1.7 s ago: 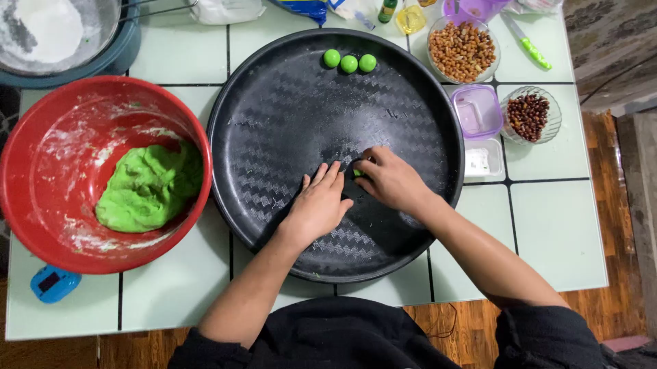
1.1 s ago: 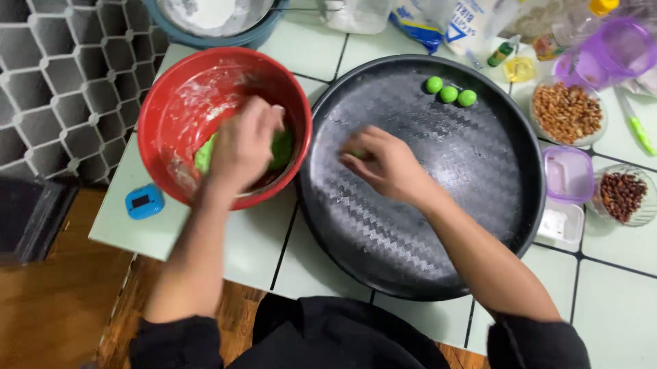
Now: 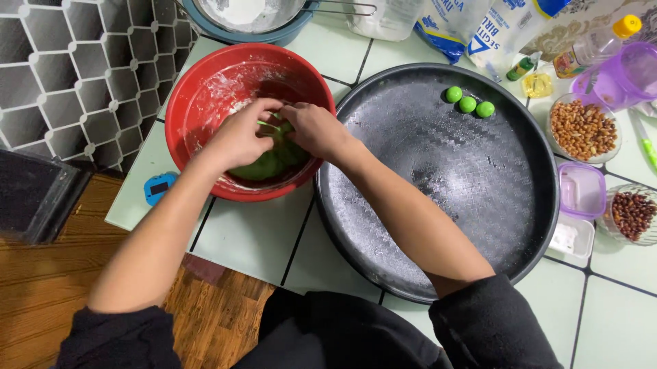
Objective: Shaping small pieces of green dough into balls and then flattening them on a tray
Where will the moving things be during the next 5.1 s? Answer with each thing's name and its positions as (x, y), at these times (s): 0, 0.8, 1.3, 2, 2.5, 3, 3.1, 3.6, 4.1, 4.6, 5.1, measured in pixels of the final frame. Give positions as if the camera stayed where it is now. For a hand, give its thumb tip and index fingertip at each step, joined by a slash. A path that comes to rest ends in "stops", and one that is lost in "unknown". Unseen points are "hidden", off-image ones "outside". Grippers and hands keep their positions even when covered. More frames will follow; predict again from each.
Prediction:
small piece of green dough: (284, 125) (300, 130) (331, 122) (459, 186) (455, 191) (454, 197) (458, 198) (455, 206) (458, 211) (450, 215) (453, 217)
left hand: (272, 145)/(281, 106) (293, 145)/(301, 140) (292, 138)/(295, 132) (467, 193)/(479, 180) (460, 192)/(457, 178) (461, 200)/(461, 187) (465, 201)/(463, 190) (457, 209)/(458, 200) (454, 219)/(452, 208) (431, 220)/(440, 208) (460, 231)/(464, 206)
right hand: (287, 135)/(281, 118) (299, 148)/(290, 123) (321, 131)/(317, 118) (510, 198)/(475, 171) (452, 209)/(467, 184) (458, 211)/(471, 191) (455, 210)/(470, 191) (468, 214)/(464, 202) (469, 216)/(469, 202) (475, 213)/(472, 204) (455, 220)/(457, 207)

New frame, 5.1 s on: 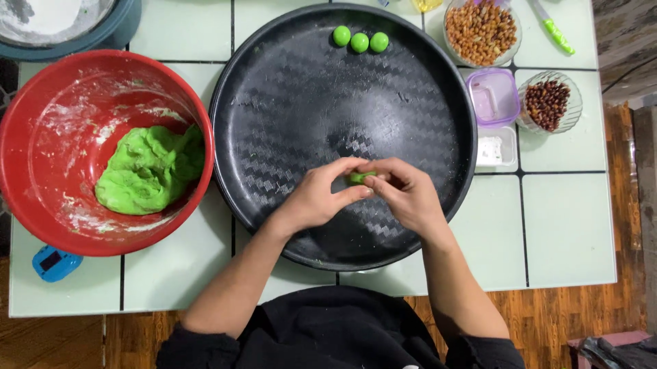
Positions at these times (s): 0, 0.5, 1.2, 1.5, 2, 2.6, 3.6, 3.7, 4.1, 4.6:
small piece of green dough: (361, 177) (364, 194) (323, 165) (330, 172) (334, 168) (352, 184) (354, 179) (354, 178) (353, 141) (356, 143)
tiny scrap of green dough: hidden hidden (383, 174) (361, 184) (345, 188) stops
left hand: (370, 191)/(369, 162) (363, 195)/(361, 189) (321, 165)/(327, 152) (332, 179)/(332, 156) (332, 174)/(329, 140) (353, 183)/(350, 169) (345, 182)/(343, 170) (342, 179)/(341, 160) (336, 137)/(340, 129) (345, 179)/(351, 154)
right hand: (365, 179)/(363, 165) (362, 199)/(356, 186) (381, 183)/(385, 158) (374, 182)/(372, 180) (362, 191)/(356, 168) (356, 186)/(355, 176) (373, 172)/(367, 165) (375, 167)/(368, 163) (372, 129)/(360, 130) (379, 150)/(379, 132)

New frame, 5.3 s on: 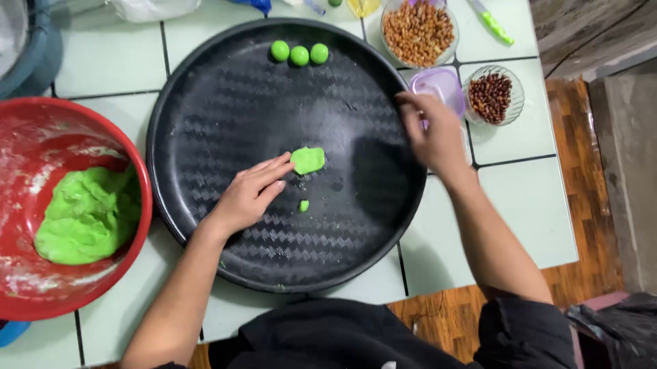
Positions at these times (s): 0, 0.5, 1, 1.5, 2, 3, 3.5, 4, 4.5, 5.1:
left hand: (281, 183)/(295, 165) (274, 177)/(282, 158) stops
right hand: (404, 108)/(397, 95) (387, 113)/(387, 96) (299, 197)/(303, 164) (284, 193)/(293, 157) (294, 195)/(299, 169) (296, 193)/(301, 161) (296, 206)/(300, 171) (287, 197)/(289, 161) (325, 168)/(319, 150) (312, 159)/(314, 150)

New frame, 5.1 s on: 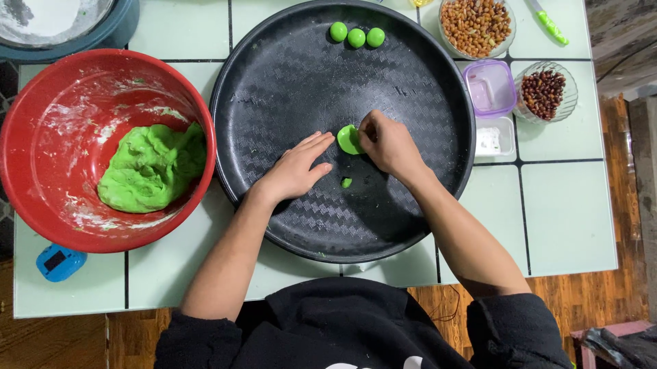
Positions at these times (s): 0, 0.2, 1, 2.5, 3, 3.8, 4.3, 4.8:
small piece of green dough: (351, 139) (352, 137) (338, 138) (346, 148) (350, 160) (352, 145) (354, 150) (356, 156)
left hand: (329, 166)/(334, 138) (329, 167)/(333, 138) (324, 162)/(324, 122) (341, 148)/(340, 137) (353, 145)/(359, 135) (340, 139)/(349, 134) (344, 154)/(342, 141) (345, 165)/(344, 152)
right hand: (360, 139)/(363, 130) (364, 128)/(361, 118) (325, 175)/(330, 144) (349, 171)/(344, 149) (353, 150)/(352, 140) (354, 161)/(350, 144) (363, 155)/(364, 139) (372, 151)/(370, 139)

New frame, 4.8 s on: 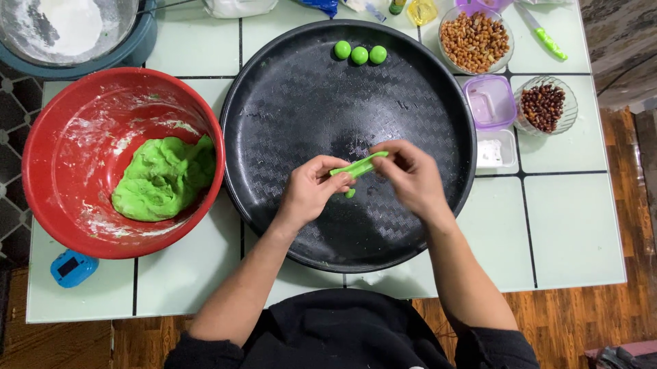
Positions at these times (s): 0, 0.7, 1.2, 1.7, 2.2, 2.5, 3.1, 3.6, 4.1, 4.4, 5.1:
small piece of green dough: (358, 166) (348, 161) (358, 170) (357, 164) (358, 167) (356, 174) (351, 174) (354, 175) (361, 166) (347, 155) (352, 175)
left hand: (348, 175)/(347, 163) (340, 162)/(348, 159) (349, 179)/(352, 172) (350, 176)/(357, 171) (352, 183)/(355, 161) (350, 171)/(350, 166) (354, 177)/(351, 165) (344, 179)/(347, 173) (331, 179)/(338, 170) (344, 167)/(345, 155) (355, 185)/(348, 169)
right hand: (373, 161)/(371, 150) (377, 165)/(370, 149) (355, 178)/(354, 163) (360, 168)/(365, 152) (365, 170)/(364, 159) (359, 179)/(355, 164) (361, 182)/(357, 165) (374, 173)/(368, 161) (389, 156)/(389, 141) (351, 193)/(350, 150) (355, 178)/(354, 167)

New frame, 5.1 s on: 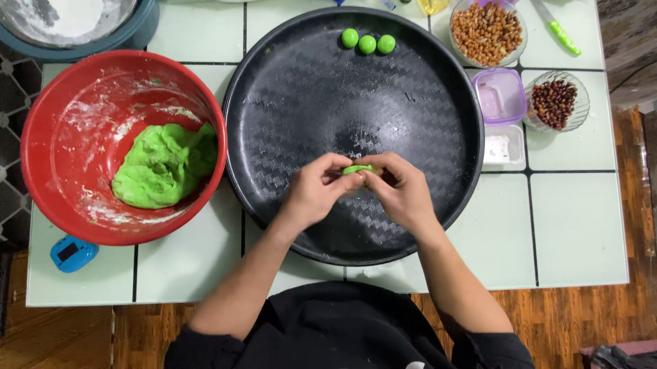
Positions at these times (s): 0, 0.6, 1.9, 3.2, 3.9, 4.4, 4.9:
small piece of green dough: (357, 169) (358, 169) (353, 161) (354, 170) (353, 155) (352, 165) (355, 167)
left hand: (360, 179)/(353, 163) (339, 170)/(342, 160) (355, 168)/(352, 161) (335, 165)/(337, 154) (348, 162)/(345, 146) (355, 174)/(350, 164) (349, 167)/(349, 160)
right hand: (360, 172)/(359, 161) (375, 168)/(378, 142) (361, 161)/(359, 149) (374, 171)/(372, 157) (359, 166)/(361, 143) (359, 174)/(355, 156) (364, 169)/(361, 155)

